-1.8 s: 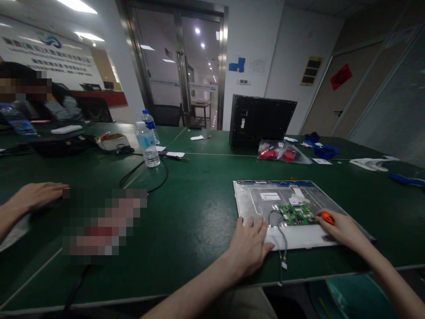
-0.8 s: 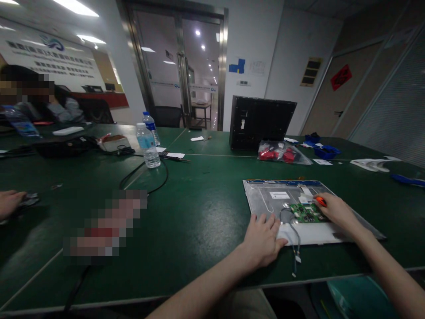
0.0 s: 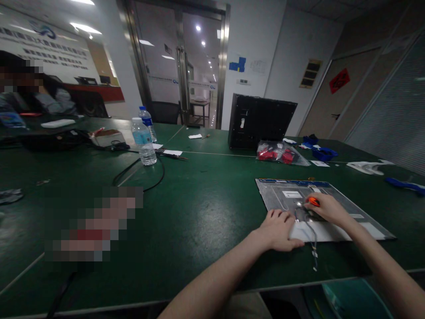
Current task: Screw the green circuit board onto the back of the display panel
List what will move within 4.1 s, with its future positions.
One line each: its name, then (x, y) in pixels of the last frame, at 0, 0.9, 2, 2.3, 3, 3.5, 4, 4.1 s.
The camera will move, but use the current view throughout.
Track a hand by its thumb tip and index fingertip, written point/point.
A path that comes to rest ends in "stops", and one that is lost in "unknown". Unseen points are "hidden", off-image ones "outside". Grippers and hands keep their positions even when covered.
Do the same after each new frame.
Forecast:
silver display panel: (315, 207) (320, 208) hidden hidden (283, 232) (247, 240) (220, 240) (219, 240)
green circuit board: (317, 214) hidden (218, 251) stops
orange and black screwdriver: (314, 202) (309, 208) hidden hidden (206, 281) (219, 288) (282, 244) (283, 245)
left hand: (306, 246)/(297, 221) (289, 228)/(273, 202) (218, 249)/(227, 239) (199, 248)/(208, 232) (218, 224)/(221, 214) (198, 232)/(195, 213) (168, 227)/(173, 217) (168, 227)/(173, 218)

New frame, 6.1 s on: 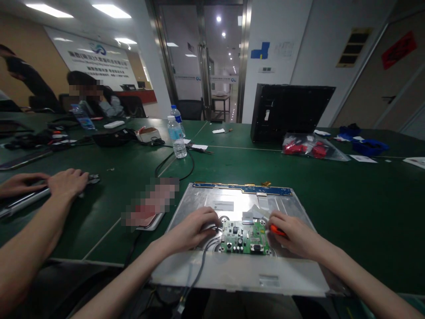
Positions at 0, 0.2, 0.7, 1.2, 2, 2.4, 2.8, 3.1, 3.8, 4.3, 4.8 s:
green circuit board: (245, 237) (245, 237) (245, 237) (245, 237) (245, 237) (245, 237) (244, 236) (244, 224) (245, 236) (249, 226) (249, 226)
orange and black screwdriver: (277, 230) (286, 225) (287, 222) (283, 224) (228, 200) (252, 204) (276, 254) (278, 237) (279, 254) (294, 262) (297, 244)
left hand: (215, 231)/(218, 231) (212, 230)/(216, 230) (208, 223)/(210, 227) (213, 228)/(218, 233) (222, 205)/(225, 206) (216, 211)/(220, 207) (218, 230)/(228, 227) (216, 226)/(228, 223) (218, 226)/(223, 224) (205, 255)/(211, 218) (217, 225)/(218, 214)
right hand: (277, 232)/(270, 233) (282, 228)/(277, 229) (285, 225)/(277, 225) (282, 228)/(279, 232) (231, 207)/(227, 205) (250, 209)/(246, 207) (275, 243)/(262, 239) (269, 236)/(261, 229) (277, 242)/(263, 240) (280, 263)/(277, 237) (284, 243)/(278, 227)

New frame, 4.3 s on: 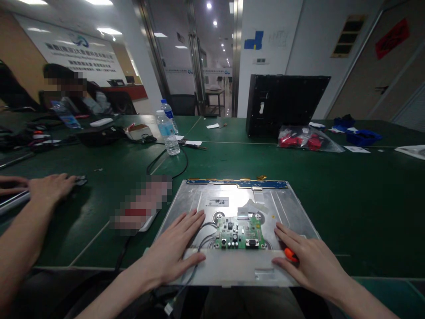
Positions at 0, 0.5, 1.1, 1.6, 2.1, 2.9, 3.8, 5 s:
silver display panel: (236, 227) (237, 219) stops
orange and black screwdriver: (291, 255) (294, 237) (275, 175) (253, 181) (254, 180) (253, 177) (254, 177) (249, 179)
left hand: (201, 254)/(206, 216) (212, 223)/(213, 211) (223, 198)/(224, 196) (220, 196)/(218, 198) (222, 196)/(221, 200) (223, 206)/(224, 210) (224, 206)/(228, 212) (219, 210)/(225, 215)
right hand: (276, 257)/(273, 231) (280, 236)/(274, 221) (279, 153)/(263, 163) (259, 163)/(248, 176) (259, 161)/(248, 175) (259, 158)/(250, 172) (259, 157)/(251, 172) (254, 161)/(248, 174)

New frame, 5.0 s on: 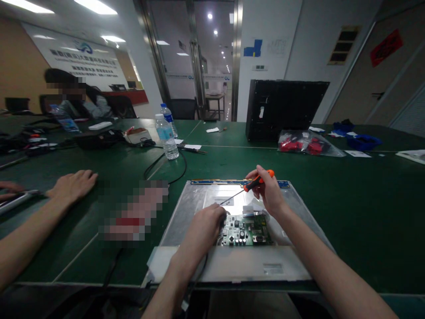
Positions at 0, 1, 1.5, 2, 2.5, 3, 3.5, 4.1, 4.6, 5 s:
orange and black screwdriver: (251, 185) (246, 178) (241, 182) (241, 183) (241, 182) (240, 184) (231, 182) (234, 180) (231, 182) (230, 182)
small dark screw: (220, 206) (220, 207) (223, 215) (224, 217) (225, 217) stops
left hand: (218, 218)/(225, 222) (214, 227)/(224, 225) (217, 228)/(226, 229) (217, 228)/(227, 227) (218, 227)/(227, 226) (221, 227)/(229, 231) (219, 227)/(232, 224) (219, 226)/(232, 221) (213, 226)/(229, 222) (215, 223)/(229, 220)
right hand: (256, 166)/(249, 180) (240, 183)/(249, 164) (235, 191)/(239, 165) (235, 191)/(239, 165) (235, 191)/(239, 165) (235, 192)/(238, 167) (227, 193)/(226, 169) (230, 189)/(232, 167) (226, 191)/(230, 167) (226, 193)/(228, 167)

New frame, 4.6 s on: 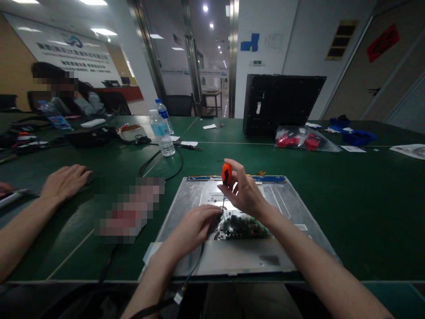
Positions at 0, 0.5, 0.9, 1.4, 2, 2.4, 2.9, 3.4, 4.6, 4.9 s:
left hand: (209, 222)/(225, 217) (211, 219)/(225, 215) (211, 221)/(227, 214) (214, 219)/(227, 213) (215, 217)/(227, 211) stops

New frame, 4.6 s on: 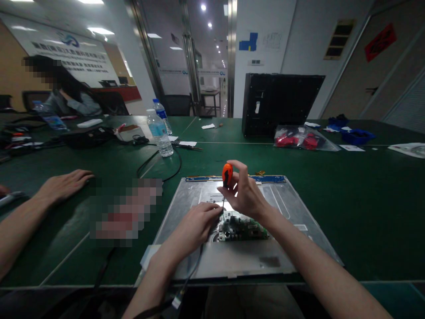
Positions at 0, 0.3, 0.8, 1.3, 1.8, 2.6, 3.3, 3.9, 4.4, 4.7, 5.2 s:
left hand: (216, 218)/(227, 212) (216, 217)/(226, 213) (214, 217)/(222, 217) (213, 217)/(220, 221) (212, 220)/(223, 223) (214, 218)/(223, 221) (215, 215)/(223, 217) stops

